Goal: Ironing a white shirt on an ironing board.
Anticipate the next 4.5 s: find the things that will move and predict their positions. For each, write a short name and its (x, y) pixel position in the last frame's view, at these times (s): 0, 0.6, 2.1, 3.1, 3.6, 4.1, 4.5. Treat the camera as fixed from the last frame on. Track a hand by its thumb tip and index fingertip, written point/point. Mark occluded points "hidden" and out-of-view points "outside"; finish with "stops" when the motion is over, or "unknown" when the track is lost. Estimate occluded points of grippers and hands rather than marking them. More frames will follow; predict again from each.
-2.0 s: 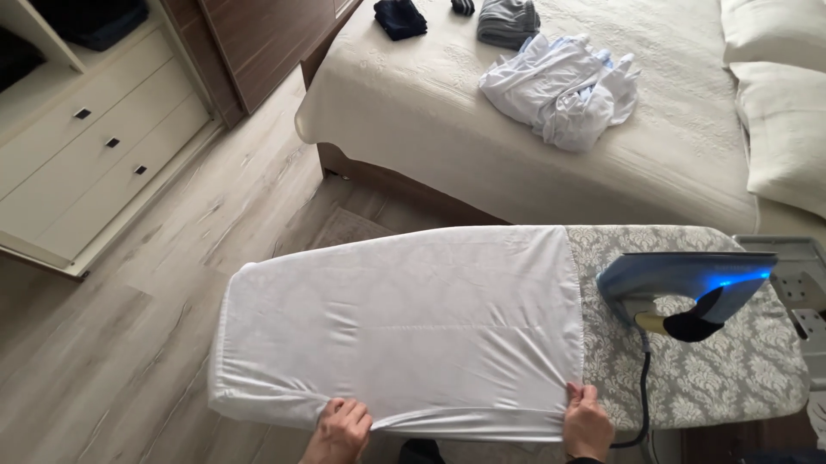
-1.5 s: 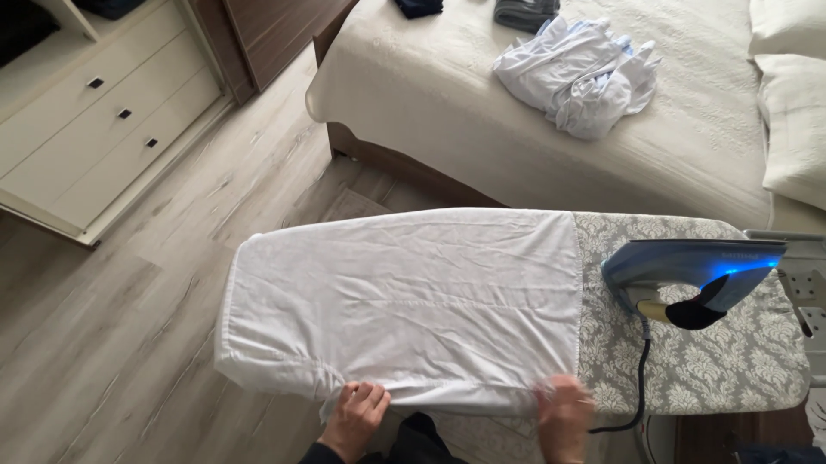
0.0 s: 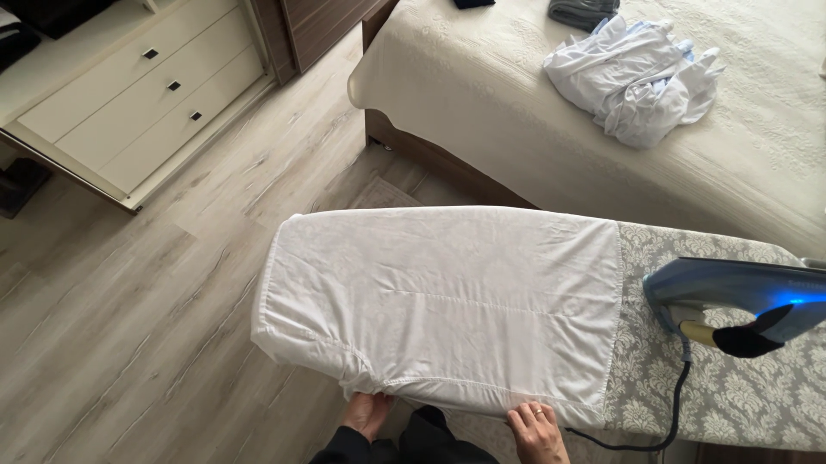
white shirt: (441, 309) (446, 309) (448, 274) stops
blue steam iron: (733, 302) (733, 302) (733, 302) (733, 302) (738, 304) (568, 278) (377, 303)
left hand: (375, 371)/(379, 359) (442, 397)/(438, 399) unknown
right hand: (511, 417)/(511, 414) (534, 414)/(552, 410) (540, 238)/(542, 223) (597, 361)/(624, 343) (684, 365)/(715, 362) unknown

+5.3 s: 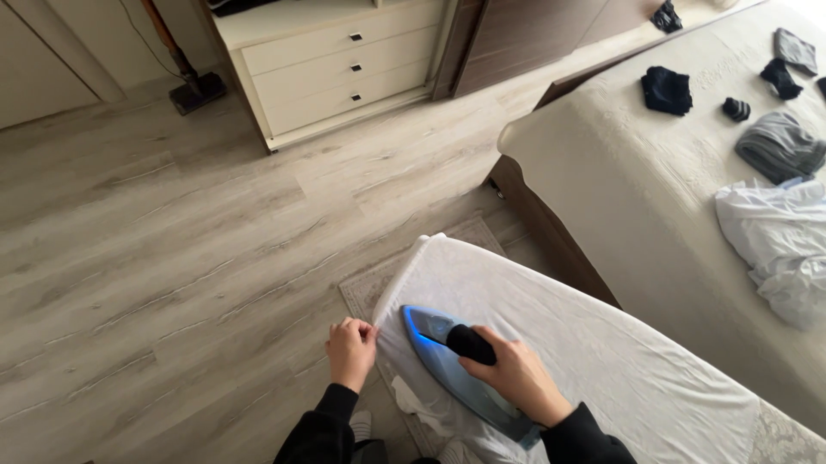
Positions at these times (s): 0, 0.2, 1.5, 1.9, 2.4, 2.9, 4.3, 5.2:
white shirt: (561, 361) (564, 356) (577, 339) (553, 378) stops
blue steam iron: (462, 367) (422, 324) (463, 292) (479, 320) (519, 289) (529, 409) (548, 459) outside
left hand: (379, 328)/(370, 334) (374, 330)/(368, 333) (374, 333)/(368, 337) (434, 347)/(415, 312) (454, 358)/(421, 316) (424, 340)/(416, 314) (403, 360)/(414, 334) (443, 364)/(449, 344)
right hand: (462, 361)/(469, 330) (422, 322)/(429, 299) (461, 277)/(471, 262) (477, 304)/(485, 284) (519, 268)/(530, 259) (526, 398)/(530, 373) (541, 462)/(535, 426) outside/(539, 463)

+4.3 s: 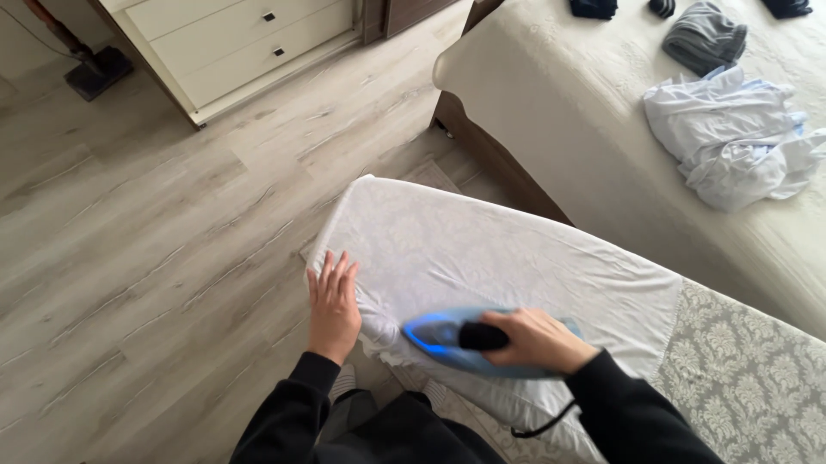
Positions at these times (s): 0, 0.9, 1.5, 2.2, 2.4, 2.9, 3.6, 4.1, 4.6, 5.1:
white shirt: (490, 284) (490, 284) (490, 284) (490, 284) (490, 284) (490, 284) (490, 284) (481, 304) (458, 292) (458, 292)
blue steam iron: (480, 342) (478, 362) (475, 310) (497, 287) (524, 326) (574, 359) (576, 375) (616, 430) (628, 454) outside
left hand: (347, 290)/(354, 263) (388, 287)/(391, 266) (407, 318)/(401, 281) (429, 327)/(404, 283) (432, 323)/(414, 284) (459, 351)/(453, 304) (552, 455)/(549, 450) outside outside (539, 420)/(529, 398)
right hand: (484, 350)/(477, 322) (488, 378)/(484, 353) (481, 312)/(485, 286) (500, 278)/(510, 261) (530, 317)/(541, 302) (584, 354)/(596, 335) (577, 378)/(580, 346) (619, 435)/(614, 404) (633, 455)/(629, 422) outside/(643, 429)

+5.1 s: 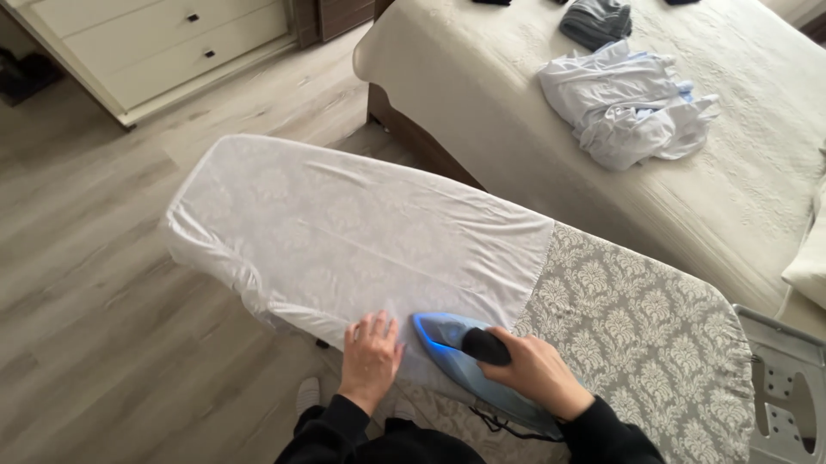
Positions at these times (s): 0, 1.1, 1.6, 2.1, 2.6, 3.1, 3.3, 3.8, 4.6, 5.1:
blue steam iron: (480, 365) (473, 261) (467, 278) (494, 240) (384, 192) (404, 202) (381, 190) (413, 189) (473, 228) (508, 230)
left hand: (402, 345)/(392, 326) (408, 309)/(396, 258) (406, 293)/(390, 242) (399, 288)/(383, 238) (390, 289)/(372, 248) (387, 291)/(370, 248) (389, 291)/(371, 248) (390, 287)/(374, 249) (396, 286)/(382, 238) (405, 291)/(397, 240)
right hand: (481, 363)/(484, 332) (482, 250)/(498, 238) (475, 266)/(485, 256) (503, 225)/(517, 216) (386, 190)/(398, 177) (405, 195)/(415, 184) (384, 185)/(397, 174) (413, 176)/(426, 171) (479, 208)/(491, 206) (520, 210)/(534, 207)

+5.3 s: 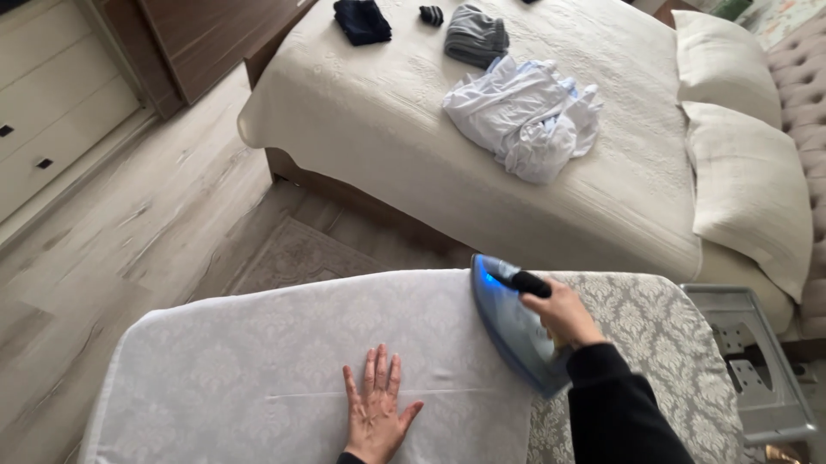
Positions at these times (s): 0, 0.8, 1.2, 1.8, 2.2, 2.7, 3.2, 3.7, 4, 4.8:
blue steam iron: (516, 317) (536, 322) (537, 306) (402, 373) (274, 315) (245, 335) (340, 314) (501, 315) (475, 356) (476, 426)
left hand: (422, 401)/(396, 354) (427, 406)/(403, 356) (431, 405)/(408, 355) (317, 394)/(285, 359) (312, 404)/(273, 380) (307, 398)/(265, 375) (341, 387)/(311, 353) (427, 385)/(412, 347) (383, 378)/(379, 343) (462, 410)/(463, 372)
right hand: (523, 298)/(529, 290) (543, 298)/(549, 298) (545, 284)/(553, 281) (409, 375)/(414, 353) (264, 303)/(276, 283) (243, 328)/(255, 303) (333, 300)/(346, 282) (507, 292)/(515, 282) (474, 342)/(477, 331) (466, 424)/(472, 394)

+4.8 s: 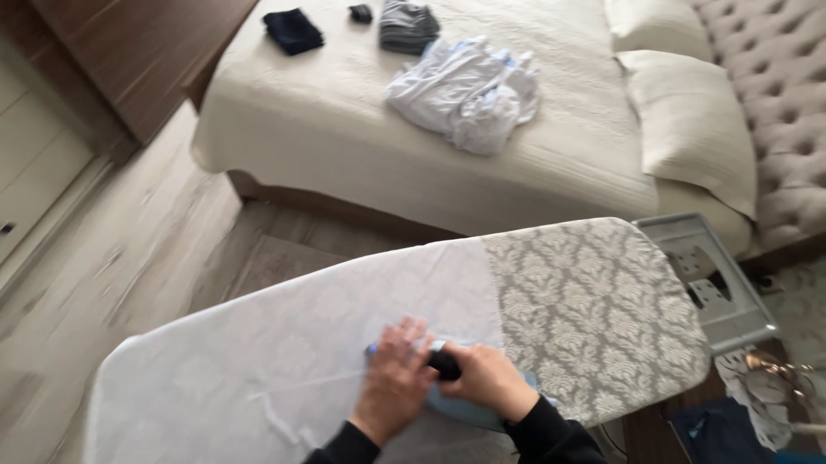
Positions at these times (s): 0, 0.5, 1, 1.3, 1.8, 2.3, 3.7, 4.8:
white shirt: (310, 367) (310, 367) (310, 367) (310, 367) (320, 362) (335, 347) (314, 384) (307, 356)
blue steam iron: (445, 380) (549, 252) (584, 275) (583, 306) (568, 278) stops
left hand: (431, 369)/(427, 334) (611, 342)/(604, 288) (604, 374)/(620, 331) (558, 381)/(578, 358) (187, 343)/(167, 340) (116, 370)/(102, 385) (129, 443)/(108, 442) (214, 463)/(196, 444)
right hand: (439, 383)/(442, 355) (559, 294)/(571, 289) (573, 345)/(586, 343) (573, 342)/(597, 344) (473, 283)/(481, 281) (490, 274)/(508, 275) (509, 355)/(527, 333) (499, 320)/(514, 324)

